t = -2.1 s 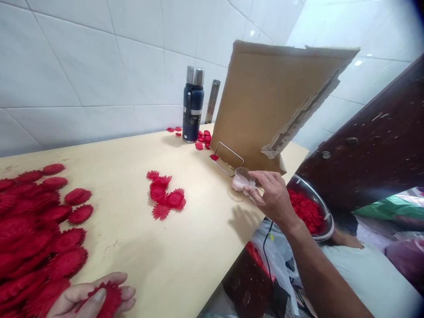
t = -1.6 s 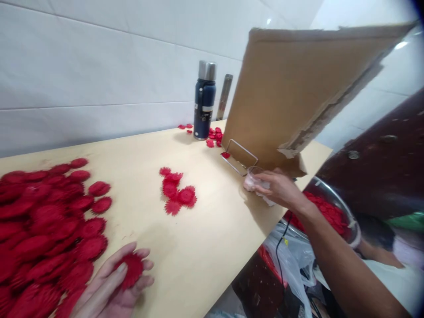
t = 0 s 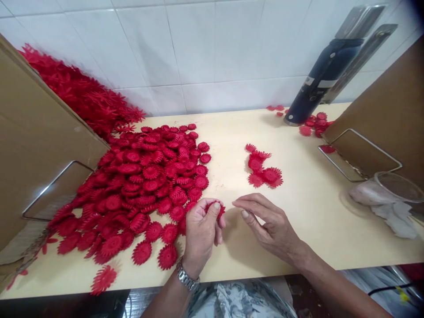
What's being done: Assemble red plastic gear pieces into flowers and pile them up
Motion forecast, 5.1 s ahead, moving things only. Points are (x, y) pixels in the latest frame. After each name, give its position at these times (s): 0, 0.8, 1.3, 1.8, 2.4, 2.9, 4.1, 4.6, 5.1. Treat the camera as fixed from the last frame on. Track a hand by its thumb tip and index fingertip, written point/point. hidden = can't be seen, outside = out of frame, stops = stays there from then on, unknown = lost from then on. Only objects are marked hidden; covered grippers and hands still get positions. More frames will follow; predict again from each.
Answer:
red gear piece stack: (217, 210) (232, 212) (229, 206) (227, 209) (228, 210) (227, 211) (220, 200) (237, 177) (230, 199)
thin red gear piece: hidden hidden hidden hidden hidden (236, 209) (261, 204) (267, 175) (239, 179)
left hand: (221, 202)/(222, 210) (232, 213)/(232, 216) (229, 210)/(228, 208) (234, 215)/(233, 210) (235, 210)/(236, 212) (227, 206)/(224, 208) (231, 201)/(227, 204) (243, 176)/(244, 176) (241, 199)/(232, 184)
right hand: (245, 213)/(232, 206) (238, 210)/(230, 205) (233, 209)/(235, 216) (235, 217)/(240, 220) (238, 210)/(237, 212) (241, 207)/(243, 219) (267, 185)/(268, 202) (279, 173)/(269, 171) (258, 197)/(247, 193)

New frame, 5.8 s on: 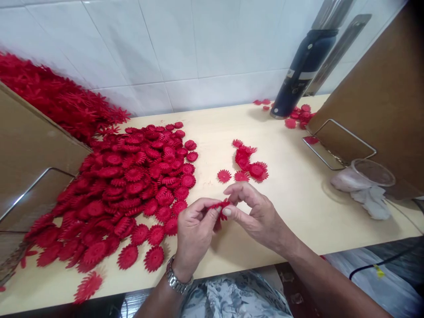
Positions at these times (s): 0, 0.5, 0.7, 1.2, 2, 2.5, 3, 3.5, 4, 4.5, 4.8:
red gear piece stack: (220, 210) (219, 217) (221, 218) (221, 189) (241, 195) (238, 203) (236, 203) (239, 213) (245, 199) (247, 203) (248, 211)
thin red gear piece: hidden hidden hidden (241, 197) (237, 185) stops
thin red gear piece: hidden hidden hidden hidden hidden hidden hidden hidden (219, 191) (228, 196) (235, 200)
left hand: (220, 206)/(223, 206) (216, 208)/(215, 228) (218, 209)/(217, 225) (214, 180)/(211, 189) (242, 191)/(240, 197) (234, 200)/(229, 219) (218, 199)/(227, 204) (239, 213)/(240, 219) (219, 192)/(220, 195) (239, 194)/(240, 195) (237, 200)/(234, 205)
right hand: (224, 208)/(226, 199) (218, 214)/(221, 208) (221, 213)/(220, 207) (253, 199)/(251, 200) (249, 194)/(248, 184) (238, 205)/(236, 199) (242, 198)/(246, 210) (239, 202)/(247, 216) (248, 194)/(248, 199) (246, 191)/(253, 204) (252, 195)/(258, 208)

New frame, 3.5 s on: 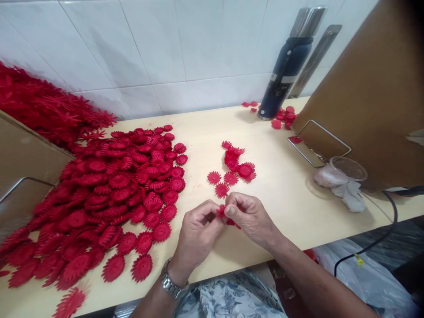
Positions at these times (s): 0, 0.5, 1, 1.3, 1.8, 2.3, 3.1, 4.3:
red gear piece stack: (226, 216) (232, 201) (235, 205) (235, 213) (235, 171) hidden hidden hidden
red gear piece stack: (178, 185) (178, 185) (178, 185) (178, 185) (178, 185) (178, 185) (175, 193) (176, 216)
thin red gear piece: hidden (207, 194) (216, 199) (222, 202) hidden hidden hidden hidden
flat red spiky petal piece: (70, 303) (70, 303) (70, 303) (70, 303) (70, 303) hidden hidden (107, 307)
left hand: (227, 215)/(227, 221) (207, 195)/(208, 199) (225, 196)/(228, 197) (224, 203)/(221, 208) (202, 176)/(204, 170) (126, 268)/(116, 245) (111, 271)/(71, 259) (121, 310)/(135, 295)
right hand: (224, 205)/(235, 218) (235, 196)/(236, 201) (232, 194)/(240, 206) (238, 197)/(244, 210) (232, 181)/(230, 161) (209, 162)/(206, 153) (178, 192)/(173, 194) (179, 209)/(175, 209)

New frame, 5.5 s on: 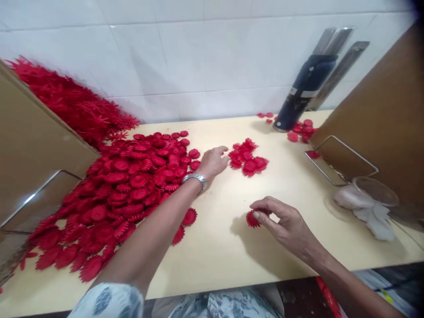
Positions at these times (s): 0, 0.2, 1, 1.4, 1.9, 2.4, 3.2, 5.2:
red gear piece stack: (254, 218) (253, 217) (240, 217) (233, 217) (218, 217) (213, 213) (208, 227) hidden
thin red gear piece: (234, 156) (243, 154) hidden hidden hidden hidden hidden hidden
left hand: (229, 159)/(230, 154) (251, 193)/(250, 181) unknown
right hand: (257, 214)/(252, 214) (255, 211)/(248, 207) (356, 196)/(354, 198) (285, 224)/(274, 209) (230, 237)/(222, 212) (215, 245)/(208, 217) (241, 226)/(228, 217) (231, 159)/(227, 150)

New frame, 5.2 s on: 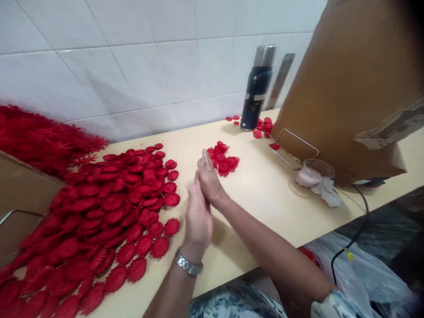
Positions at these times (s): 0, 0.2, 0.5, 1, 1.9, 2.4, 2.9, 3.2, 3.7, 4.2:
red gear piece stack: hidden hidden hidden hidden hidden (206, 208) (201, 219) stops
left hand: (182, 178)/(201, 165) (169, 179)/(184, 168) (187, 185)/(202, 172) (192, 193)/(205, 178) (182, 196)/(199, 185) (205, 208)/(202, 200) (200, 213)/(204, 205) (202, 216)/(207, 206) (207, 218)/(212, 207) (202, 218)/(203, 227)
right hand: (197, 166)/(197, 157) (185, 195)/(183, 175) (196, 170)/(196, 164) (201, 171)/(195, 167) (190, 187)/(182, 180) (203, 171)/(192, 184) (199, 220)/(202, 218) (201, 228)/(202, 221) (206, 215)/(203, 221) (202, 211)/(210, 223)

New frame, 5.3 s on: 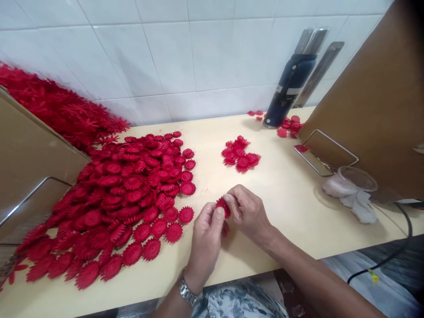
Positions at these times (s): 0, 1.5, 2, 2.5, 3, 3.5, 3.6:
red gear piece stack: (223, 208) (220, 209) (215, 202) (221, 207) (215, 204) (220, 208) (219, 208)
left hand: (220, 207)/(223, 217) (221, 209)/(222, 223) (217, 202)/(222, 196) (221, 200)/(225, 204) (215, 200)/(220, 203) (219, 202)/(227, 203) (218, 202)/(226, 203)
right hand: (229, 195)/(231, 205) (224, 198)/(230, 216) (215, 207)/(220, 196) (222, 200)/(225, 209) (246, 170)/(243, 166) (218, 201)/(219, 208) (222, 196)/(220, 202)

